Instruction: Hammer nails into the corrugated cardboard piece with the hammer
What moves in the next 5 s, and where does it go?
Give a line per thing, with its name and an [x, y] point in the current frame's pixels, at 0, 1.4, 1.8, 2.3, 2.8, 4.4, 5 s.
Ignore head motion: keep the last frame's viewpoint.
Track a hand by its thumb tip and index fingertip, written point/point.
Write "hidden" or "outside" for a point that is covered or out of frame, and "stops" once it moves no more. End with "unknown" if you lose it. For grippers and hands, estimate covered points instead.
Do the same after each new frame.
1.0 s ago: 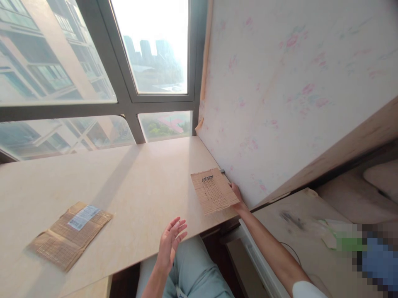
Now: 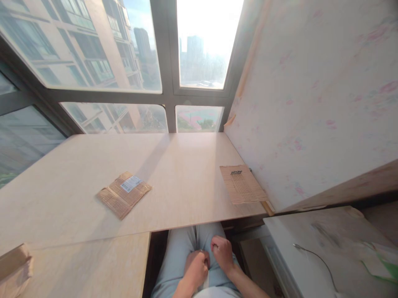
corrugated cardboard piece: [243, 184] [243, 184] [243, 184] [241, 183] [224, 185] [117, 248] [104, 268]
bunch of dark nails: [236, 172] [236, 172] [236, 172] [235, 171] [218, 173] [105, 233] [90, 256]
left hand: [204, 262]/[211, 267] [222, 207]/[217, 202] [228, 180]/[219, 176] [231, 180]/[230, 179] [215, 185]/[214, 182] [87, 264]/[91, 257] [73, 297]/[71, 284]
right hand: [216, 246]/[212, 251] [270, 213]/[267, 215] [257, 178]/[257, 176] [250, 179]/[248, 180] [233, 181]/[230, 182] [134, 230]/[133, 230] [111, 243]/[106, 241]

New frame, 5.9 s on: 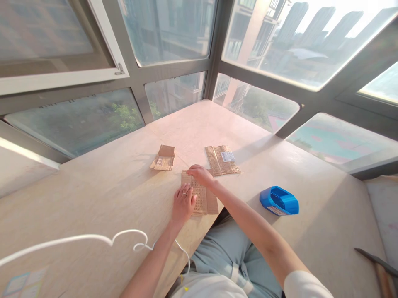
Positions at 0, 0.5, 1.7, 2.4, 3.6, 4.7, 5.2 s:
left hand: [193, 196]/[195, 189] [193, 196]/[195, 190] [198, 193]/[197, 187] [199, 192]/[200, 185] [200, 192]/[202, 185] [204, 194]/[202, 195] [262, 257]/[251, 257]
right hand: [192, 175]/[186, 178] [175, 179]/[175, 178] [199, 181]/[200, 183] [198, 183]/[201, 186] [182, 173]/[181, 173] [237, 233]/[236, 249] [242, 242]/[241, 240]

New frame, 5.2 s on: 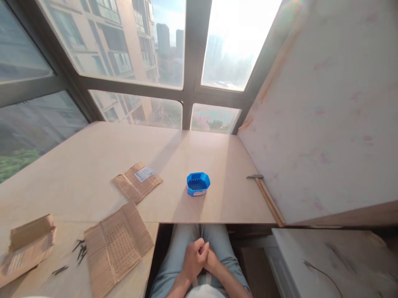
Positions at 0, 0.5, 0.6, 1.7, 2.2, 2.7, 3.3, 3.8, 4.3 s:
wooden-handled hammer: [267, 198] [267, 196] [268, 197] [130, 208] [135, 209] stops
left hand: [209, 244]/[202, 254] [211, 252]/[209, 261] [212, 253]/[209, 261] [210, 266]/[211, 271] [210, 268]/[212, 267] [207, 266]/[209, 269] [209, 270]/[210, 274] [94, 272]/[77, 275] [89, 261]/[94, 263]
right hand: [192, 246]/[192, 244] [265, 199]/[263, 197] [264, 199]/[263, 199] [134, 211]/[132, 213] [167, 223]/[164, 223] [197, 240]/[195, 244] [197, 244]/[196, 246] [196, 245]/[195, 246] [150, 232]/[149, 223]

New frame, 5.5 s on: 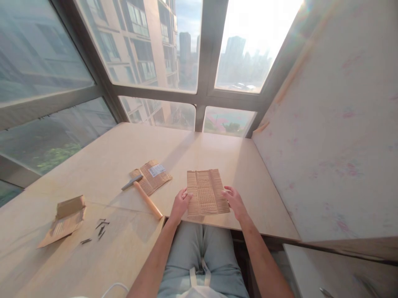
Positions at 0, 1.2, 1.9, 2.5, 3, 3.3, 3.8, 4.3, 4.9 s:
wooden-handled hammer: [146, 198] [146, 198] [146, 198] [146, 198] [143, 198] [146, 197] [145, 193] [207, 194] [245, 215]
single dark nail: hidden hidden hidden hidden [120, 224] [98, 237] [108, 226] [118, 216] [194, 172]
left hand: [193, 193]/[190, 188] [100, 240]/[91, 237] [103, 235]/[104, 235] [98, 223]/[104, 229] [120, 228]/[123, 232] [106, 233]/[109, 235] [102, 235]/[106, 236] [118, 218]/[122, 219] [194, 174]/[194, 172]
right hand: [222, 190]/[223, 188] [227, 220]/[227, 220] [221, 227]/[223, 224] [197, 251]/[199, 256] [149, 211]/[146, 206] [150, 206]/[149, 204] [144, 201]/[145, 200] [193, 193]/[194, 193] [232, 192]/[232, 196]

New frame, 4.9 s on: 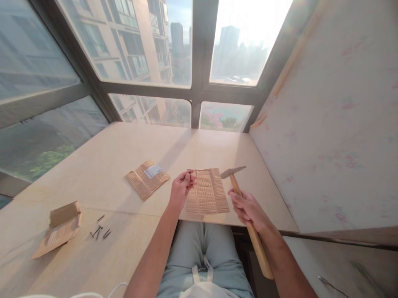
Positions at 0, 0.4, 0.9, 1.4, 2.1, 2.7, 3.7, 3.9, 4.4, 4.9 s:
wooden-handled hammer: [245, 214] [237, 194] [226, 183] [225, 189] [229, 191] [232, 194] [233, 192] [232, 195] stops
single dark nail: [192, 172] [196, 169] [196, 170] [199, 171] [206, 170] [208, 171] [208, 173] stops
left hand: [191, 174]/[191, 172] [198, 169]/[195, 170] [196, 170]/[195, 169] [198, 174]/[199, 172] [205, 174]/[205, 174] [208, 175]/[208, 173] stops
right hand: [231, 192]/[231, 195] [226, 172]/[224, 181] [218, 177]/[220, 181] [216, 178]/[223, 186] [218, 182]/[225, 188] [221, 186]/[228, 192] [221, 187]/[226, 189] [221, 189]/[226, 192] stops

